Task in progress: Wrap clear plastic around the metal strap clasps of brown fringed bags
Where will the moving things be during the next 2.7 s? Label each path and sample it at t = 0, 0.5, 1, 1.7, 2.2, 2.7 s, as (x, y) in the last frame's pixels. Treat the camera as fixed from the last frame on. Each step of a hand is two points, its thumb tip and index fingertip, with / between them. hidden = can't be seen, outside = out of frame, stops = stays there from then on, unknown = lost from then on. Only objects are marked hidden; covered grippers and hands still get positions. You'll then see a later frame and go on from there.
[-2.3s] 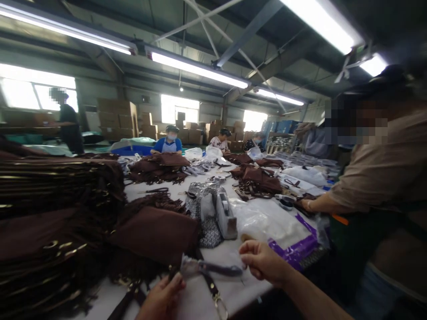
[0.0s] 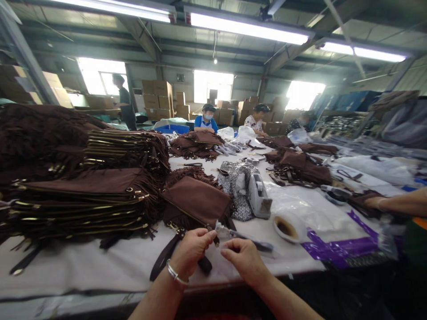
small clear plastic sleeve: (220, 258) (220, 259) (215, 259) (202, 246) (205, 234) (200, 234)
left hand: (217, 231)/(211, 242) (216, 238)/(212, 249) (211, 242)/(211, 253) (205, 229)/(201, 242) (209, 229)/(204, 240) (204, 234)/(201, 245)
right hand: (223, 251)/(222, 254) (222, 250)/(220, 251) (215, 242)/(217, 245) (205, 243)/(208, 251) (216, 238)/(209, 236) (207, 234)/(206, 238)

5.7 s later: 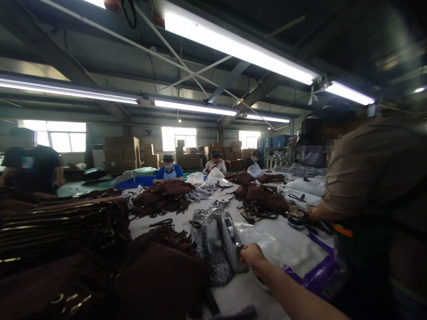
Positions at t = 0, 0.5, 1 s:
right hand: (244, 256)/(241, 259) outside outside

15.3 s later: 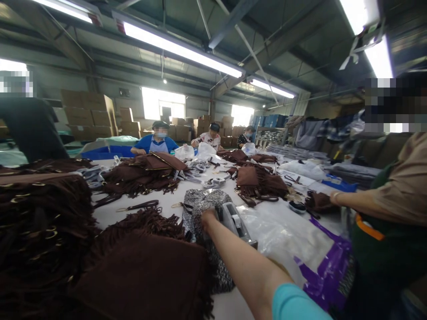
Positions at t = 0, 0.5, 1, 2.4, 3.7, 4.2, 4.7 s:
brown fringed bag with wrist strap: hidden hidden hidden (155, 311) (168, 311) (164, 319) outside

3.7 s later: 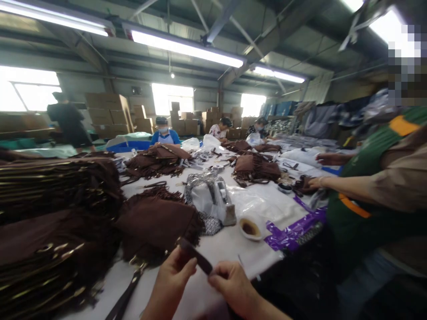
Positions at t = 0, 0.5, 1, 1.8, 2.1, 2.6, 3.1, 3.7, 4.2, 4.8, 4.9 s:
brown fringed bag with wrist strap: (159, 224) (156, 225) (153, 227) (156, 229) (157, 228) (155, 228) (153, 231) (154, 228) (155, 227) (152, 231) (151, 231)
long clear plastic sleeve: (217, 298) hidden hidden (220, 318) (224, 314) (221, 312) (219, 310) outside outside (200, 292) (197, 294)

